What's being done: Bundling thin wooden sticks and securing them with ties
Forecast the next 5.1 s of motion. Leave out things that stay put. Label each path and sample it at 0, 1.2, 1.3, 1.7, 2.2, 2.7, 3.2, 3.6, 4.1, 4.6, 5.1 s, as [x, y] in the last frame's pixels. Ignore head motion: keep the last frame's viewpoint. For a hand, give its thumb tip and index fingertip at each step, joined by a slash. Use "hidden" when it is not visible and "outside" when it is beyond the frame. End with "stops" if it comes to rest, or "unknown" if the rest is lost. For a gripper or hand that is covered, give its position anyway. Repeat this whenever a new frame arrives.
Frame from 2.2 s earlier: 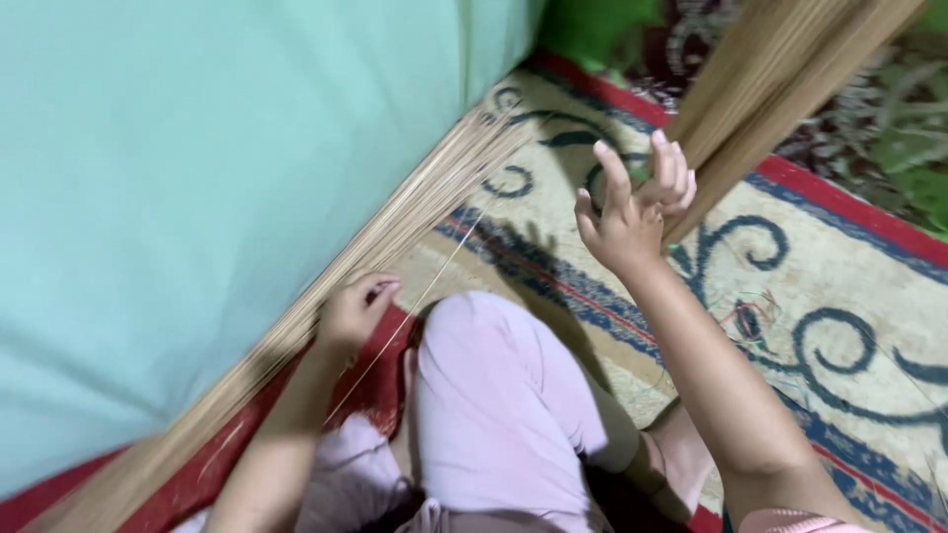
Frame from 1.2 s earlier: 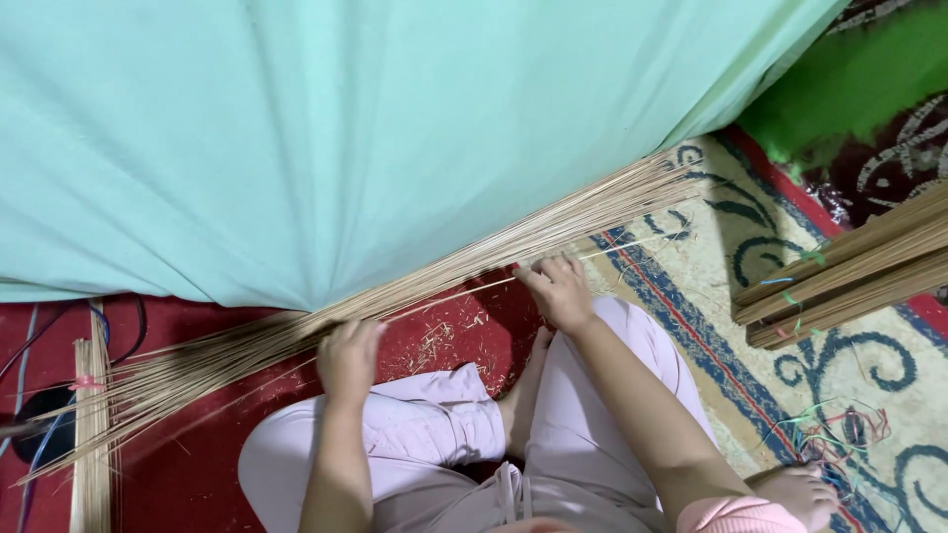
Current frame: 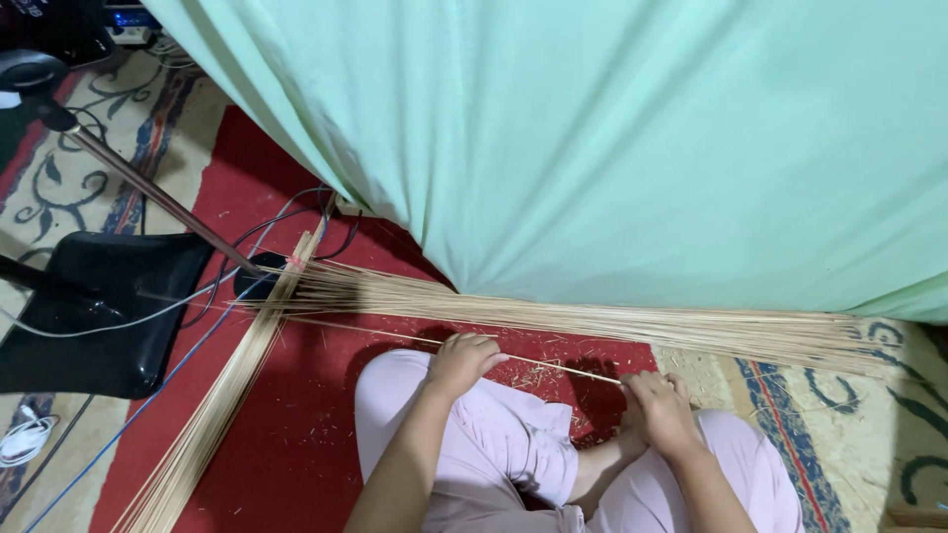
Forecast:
thin wooden stick: [403, 336] [473, 342] [529, 352] [560, 346] [553, 348] [621, 351] [594, 368] [585, 378] stops
thin wooden stick: hidden hidden hidden hidden hidden hidden hidden hidden hidden [585, 305] [582, 332]
left hand: [505, 360]/[497, 357] [505, 348]/[502, 345] [510, 352]/[506, 348] [508, 345]/[504, 343] [501, 347]/[498, 344] [482, 339]/[477, 339] [466, 347]/[469, 352] [496, 330]/[492, 324] [510, 303]/[511, 299] [533, 314]/[530, 301] [467, 315]/[478, 305]
right hand: [627, 392]/[624, 382] [689, 378]/[683, 371] [648, 379]/[646, 368] [675, 372]/[676, 368] [663, 371]/[657, 362] [686, 372]/[676, 365] [651, 381]/[641, 378] [644, 366]/[639, 359] [631, 317]/[628, 308] [621, 324]/[620, 319] [735, 374]/[736, 362]

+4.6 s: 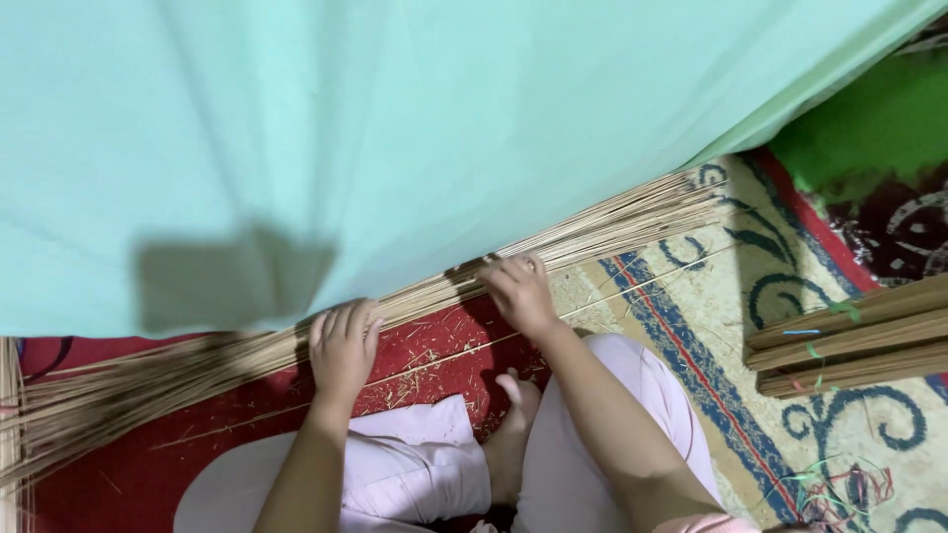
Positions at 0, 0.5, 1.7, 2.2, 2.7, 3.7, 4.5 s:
thin wooden stick: [437, 281] [420, 378] [373, 532] outside outside [475, 339] [495, 328]
left hand: [384, 321]/[374, 309] [295, 381]/[300, 365] [244, 434]/[237, 423] [296, 450]/[290, 444] [354, 489]/[342, 465] [419, 348]/[414, 345] [408, 358]/[399, 348]
right hand: [483, 281]/[479, 277] [599, 321]/[596, 309] [760, 349]/[775, 318] [750, 375]/[746, 348] [655, 390]/[650, 369] [539, 320]/[534, 314] [559, 315]/[550, 309]

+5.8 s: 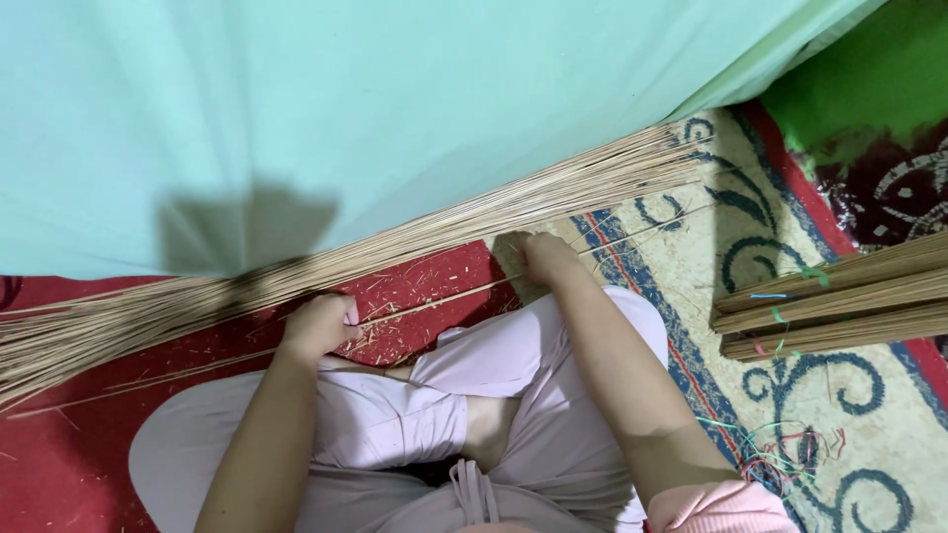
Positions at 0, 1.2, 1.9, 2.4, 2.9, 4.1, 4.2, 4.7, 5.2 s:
thin wooden stick: hidden hidden [407, 266] [386, 304] [419, 302] [455, 305] [454, 306] [458, 248] [452, 274]
left hand: [354, 332]/[351, 326] [378, 268]/[370, 258] [301, 312]/[302, 294] [347, 323]/[341, 320] [386, 317]/[383, 313] [369, 310]/[366, 308] [366, 310]/[364, 308] [224, 312]/[221, 312] [353, 315]/[361, 315]
right hand: [528, 268]/[525, 266] [473, 225]/[476, 222] [506, 236]/[503, 226] [505, 272]/[502, 267] [481, 285]/[478, 282] [480, 286]/[471, 279] [484, 281]/[472, 275] [566, 235]/[563, 230] [507, 265]/[503, 258]

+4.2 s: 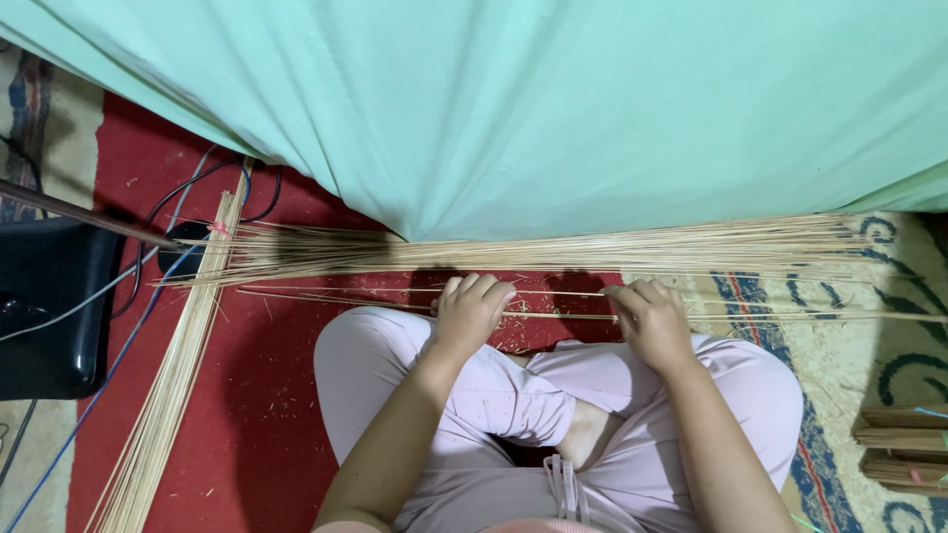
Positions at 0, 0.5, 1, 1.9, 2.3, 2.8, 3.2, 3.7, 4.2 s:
thin wooden stick: [585, 315] [601, 267] [580, 292] hidden hidden hidden hidden hidden hidden
thin wooden stick: hidden hidden hidden hidden hidden hidden [580, 224] [537, 304] [513, 282]
left hand: [511, 293]/[509, 291] [394, 260]/[389, 260] [483, 299]/[488, 302] [480, 283]/[478, 277] [483, 287]/[481, 282] [502, 268]/[494, 262] [458, 222]/[453, 216] [480, 315]/[471, 296] [442, 288]/[426, 290]
right hand: [617, 303]/[608, 294] [707, 287]/[706, 282] [638, 299]/[634, 291] [625, 288]/[627, 278] [621, 287]/[620, 276] [614, 263]/[617, 257] [685, 246]/[676, 225] [614, 296]/[600, 281] [682, 300]/[679, 287]

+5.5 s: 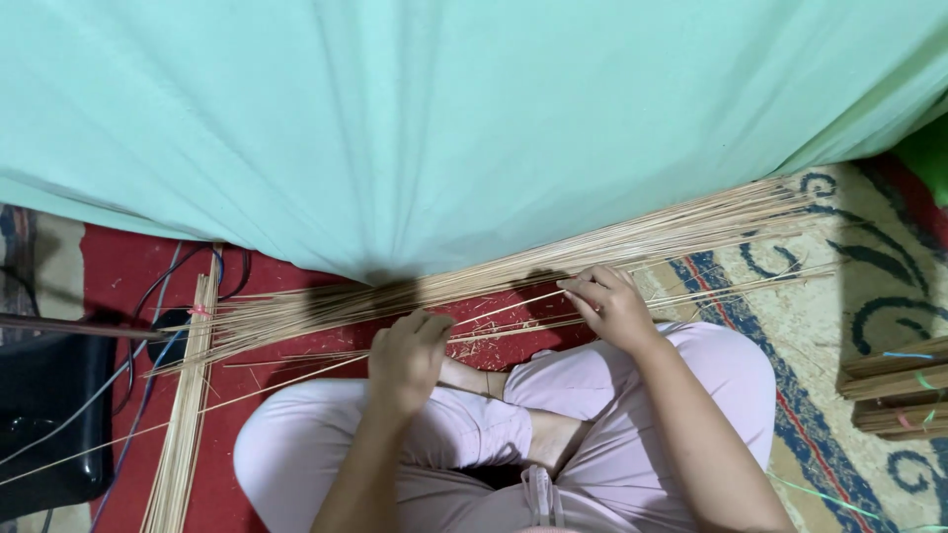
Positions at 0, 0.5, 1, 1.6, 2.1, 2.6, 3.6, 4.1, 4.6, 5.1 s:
thin wooden stick: [363, 357] [377, 350] [434, 329] [464, 300] [486, 307] [479, 305] [502, 315] hidden hidden hidden
left hand: [446, 332]/[450, 324] [402, 345]/[401, 339] [460, 327]/[458, 322] [434, 310]/[429, 308] [447, 317]/[444, 315] [440, 316]/[434, 317] [438, 330]/[440, 327] [438, 312]/[439, 305] [443, 303]/[434, 300] [445, 281]/[436, 288]
right hand: [568, 295]/[563, 289] [572, 293]/[570, 282] [561, 301]/[557, 295] [609, 287]/[608, 283] [586, 295]/[583, 291] [598, 297]/[593, 292] [619, 303]/[615, 296] [595, 280]/[591, 273] [574, 276]/[576, 268] [575, 265]/[573, 262]

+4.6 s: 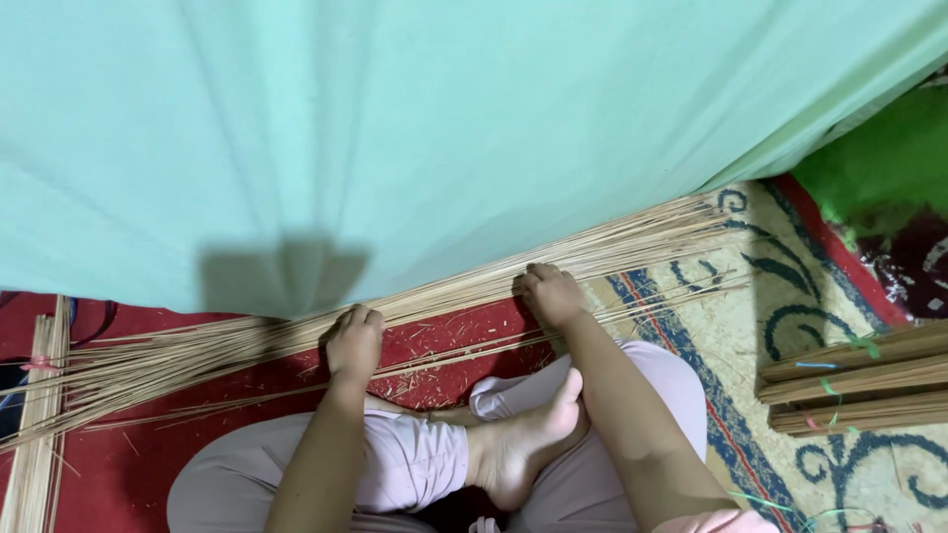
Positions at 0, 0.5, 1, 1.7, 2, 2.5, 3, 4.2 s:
thin wooden stick: hidden [439, 299] [406, 325] outside [141, 424] [385, 394] [344, 403] [210, 502]
left hand: [385, 331]/[374, 327] [387, 312]/[377, 319] [330, 342]/[318, 355] [139, 441]/[221, 404] unknown
right hand: [523, 295]/[524, 287] [526, 290]/[524, 287] [548, 287]/[547, 277] [443, 360]/[443, 296] [436, 367]/[415, 344] [475, 371]/[472, 355] [564, 350]/[564, 336] [525, 413]/[522, 411]

